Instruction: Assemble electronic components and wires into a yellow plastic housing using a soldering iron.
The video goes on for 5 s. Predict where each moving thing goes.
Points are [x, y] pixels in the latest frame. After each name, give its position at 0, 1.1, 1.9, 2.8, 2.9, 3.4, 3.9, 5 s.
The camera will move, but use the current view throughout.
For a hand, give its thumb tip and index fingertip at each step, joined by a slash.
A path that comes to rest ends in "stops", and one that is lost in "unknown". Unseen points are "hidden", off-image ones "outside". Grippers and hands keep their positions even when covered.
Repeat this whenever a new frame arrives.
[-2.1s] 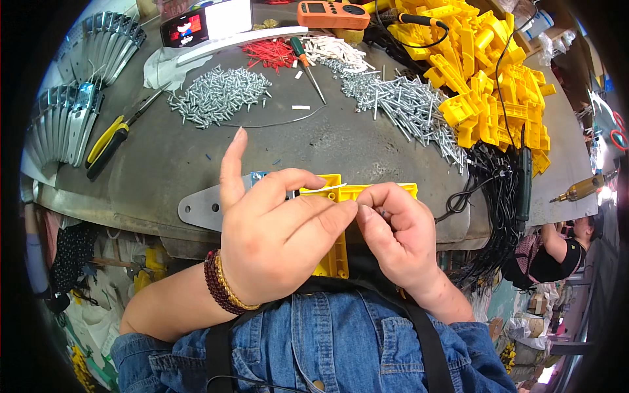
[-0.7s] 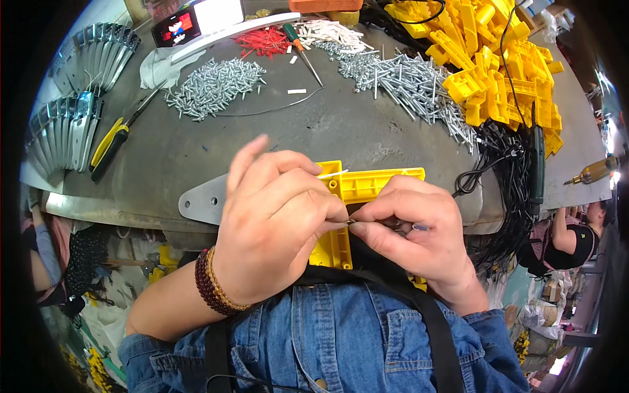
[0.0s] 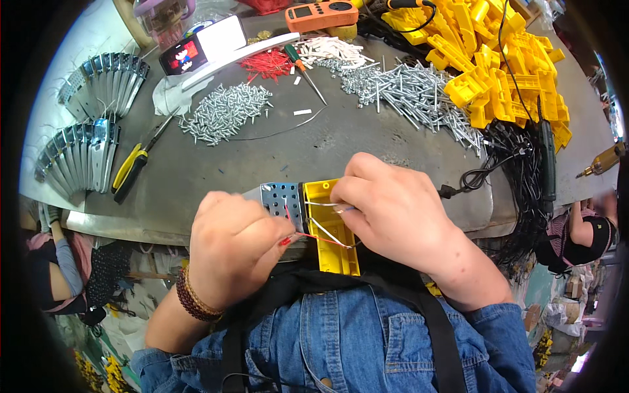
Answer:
black power cord: [472, 180] [480, 180] hidden [488, 165] [490, 171] [484, 163] hidden [445, 174]
left hand: [282, 239]/[282, 235] [334, 192]/[335, 183] [329, 191]/[338, 177] [339, 204]/[343, 196] [342, 207]/[344, 198] [334, 204]/[335, 197] [313, 191]/[296, 169] [295, 183]/[273, 161]
right hand: [348, 204]/[353, 200] [366, 206]/[368, 197] [365, 175]/[364, 176] [374, 196]/[372, 190] [376, 193]/[375, 184] [370, 201]/[368, 190] [325, 155]/[326, 141] [240, 27]/[243, 16]

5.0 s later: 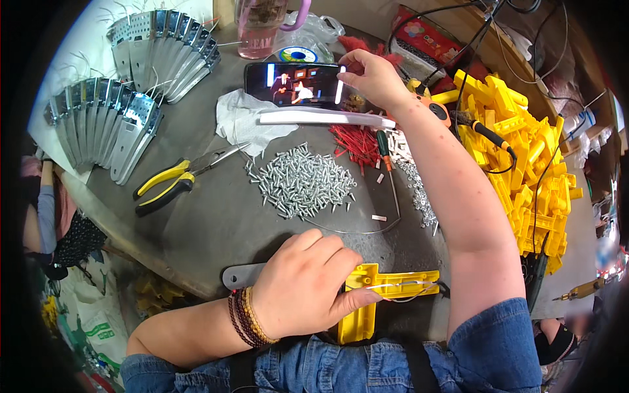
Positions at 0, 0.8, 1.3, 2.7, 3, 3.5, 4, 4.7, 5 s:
black and yellow soldering iron: [480, 129] [483, 126] [490, 222] [468, 225] [465, 227] stops
thin solder wire: [354, 233] [372, 223] [270, 234] [280, 229] [274, 226] stops
left hand: [374, 299]/[352, 266] [363, 225]/[358, 216] [355, 273]/[359, 270] [349, 291]/[361, 290] [348, 293]/[357, 291] [351, 292]/[360, 292] stops
right hand: [340, 78]/[346, 65] [484, 136]/[486, 119] [544, 192]/[527, 188] [520, 192]/[500, 187] [518, 193]/[498, 188] [513, 191]/[492, 187] stops

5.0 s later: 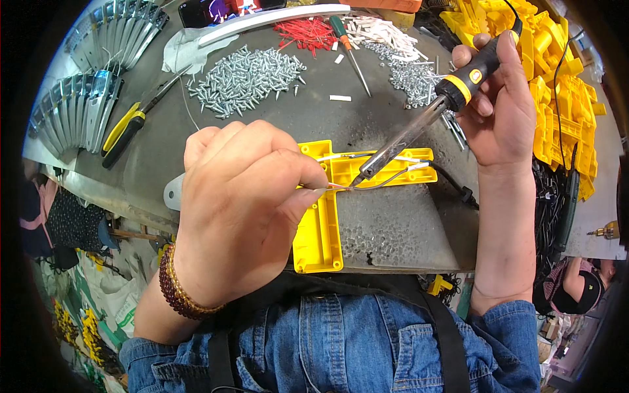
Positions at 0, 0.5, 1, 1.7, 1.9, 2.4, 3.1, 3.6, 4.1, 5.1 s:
black and yellow soldering iron: [452, 92] [453, 94] [500, 85] outside [471, 9] outside stops
thin solder wire: [192, 119] [193, 120] [223, 127] [261, 137] stops
black power cord: [467, 196] [467, 196] [467, 196] [467, 196] [467, 196] [467, 196] [521, 209] [451, 182] [422, 171] [446, 175]
left hand: [297, 194]/[303, 187] [299, 200]/[303, 190] [262, 139]/[264, 81] [299, 216]/[276, 160] [298, 223]/[277, 173] [300, 210]/[294, 194] [304, 210]/[295, 198] [304, 209]/[294, 201] [296, 205]/[289, 201] [299, 207]/[294, 201]
right hand: [510, 43]/[479, 40] [511, 43]/[478, 41] [560, 61]/[538, 54] outside [482, 15]/[482, 6] unknown

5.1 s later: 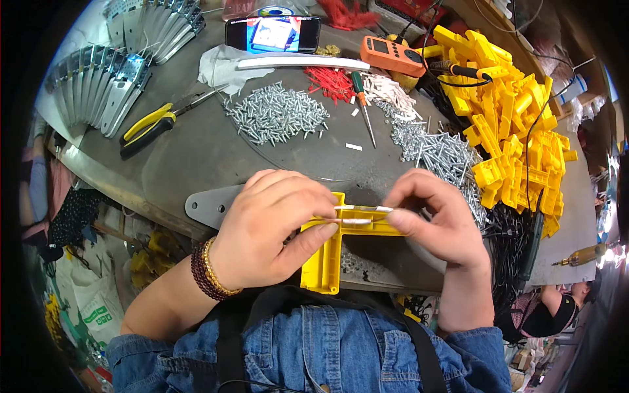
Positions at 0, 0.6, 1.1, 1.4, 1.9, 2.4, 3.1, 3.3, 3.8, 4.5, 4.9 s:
yellow housing half with metal heating plate: [326, 226] [326, 226] [341, 230] [310, 210] [322, 220] [330, 227] [332, 227] [334, 226] [330, 229] [335, 236] [331, 254]
green and orange screwdriver: [362, 100] [362, 100] [384, 82] [399, 70] [577, 352] outside [513, 370] [504, 366] [513, 306] [418, 195] [383, 220]
black power cord: [428, 214] [473, 235] stops
left hand: [323, 228]/[322, 222] [329, 220]/[325, 215] [302, 227]/[303, 223] [284, 194]/[293, 173] [306, 192]/[316, 189] [318, 219]/[326, 215] [329, 222]/[332, 213] [330, 223]/[333, 214] [329, 214]/[330, 206] [333, 221]/[334, 213] [334, 240]/[365, 174]
right hand: [382, 221]/[383, 210] [376, 224]/[381, 212] [344, 110]/[353, 108] [398, 117]/[397, 123] [543, 387]/[538, 374] unknown

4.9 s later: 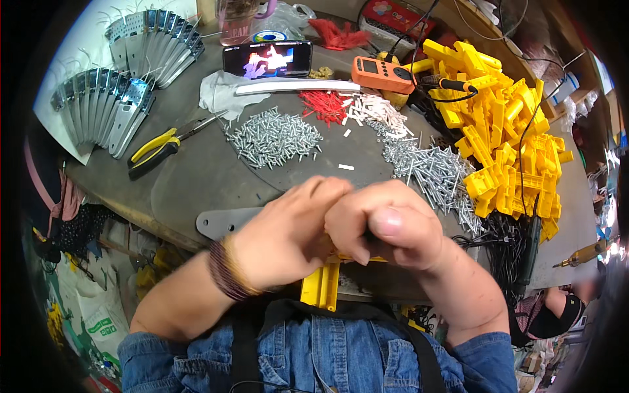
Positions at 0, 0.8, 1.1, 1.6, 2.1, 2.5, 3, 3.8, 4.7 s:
yellow housing half with metal heating plate: [324, 267] [342, 256] [342, 256] [332, 248] [328, 242] [335, 241] [334, 238] [323, 237] [330, 239]
green and orange screwdriver: [374, 234] [409, 125] stops
black power cord: [464, 242] [436, 227] [455, 237] [433, 234] stops
pair of black wrist straps: hidden hidden hidden [271, 170] [253, 165] [303, 103] [553, 318] hidden hidden
left hand: [326, 254]/[351, 192] [369, 227]/[364, 196] [328, 277]/[328, 272] [341, 263]/[345, 253] [335, 259]/[339, 244] [309, 251]/[326, 232] [315, 247]/[325, 227] [304, 253]/[318, 239] [318, 256]/[343, 235]
right hand: [394, 206]/[371, 255] [432, 236]/[440, 214] [416, 250]/[422, 239] [401, 217]/[404, 197] [287, 166]/[269, 155] [332, 134]/[332, 113] [554, 313]/[550, 315] [564, 305]/[564, 298] [484, 249]/[519, 196]

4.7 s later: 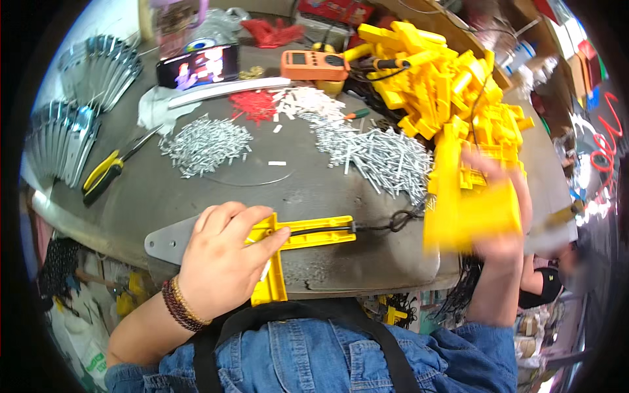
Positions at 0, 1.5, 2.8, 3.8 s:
yellow housing half with metal heating plate: [267, 239] [237, 240] [226, 238] [226, 238]
yellow plastic housing cover: [464, 208] [278, 237] [264, 243] [264, 243]
left hand: [262, 257]/[283, 234] [266, 236]/[259, 206] [229, 185]/[232, 160] [192, 171]/[191, 154]
right hand: [442, 233]/[475, 171] [298, 205]/[318, 219] [423, 365]/[401, 353] [439, 302]/[452, 286]

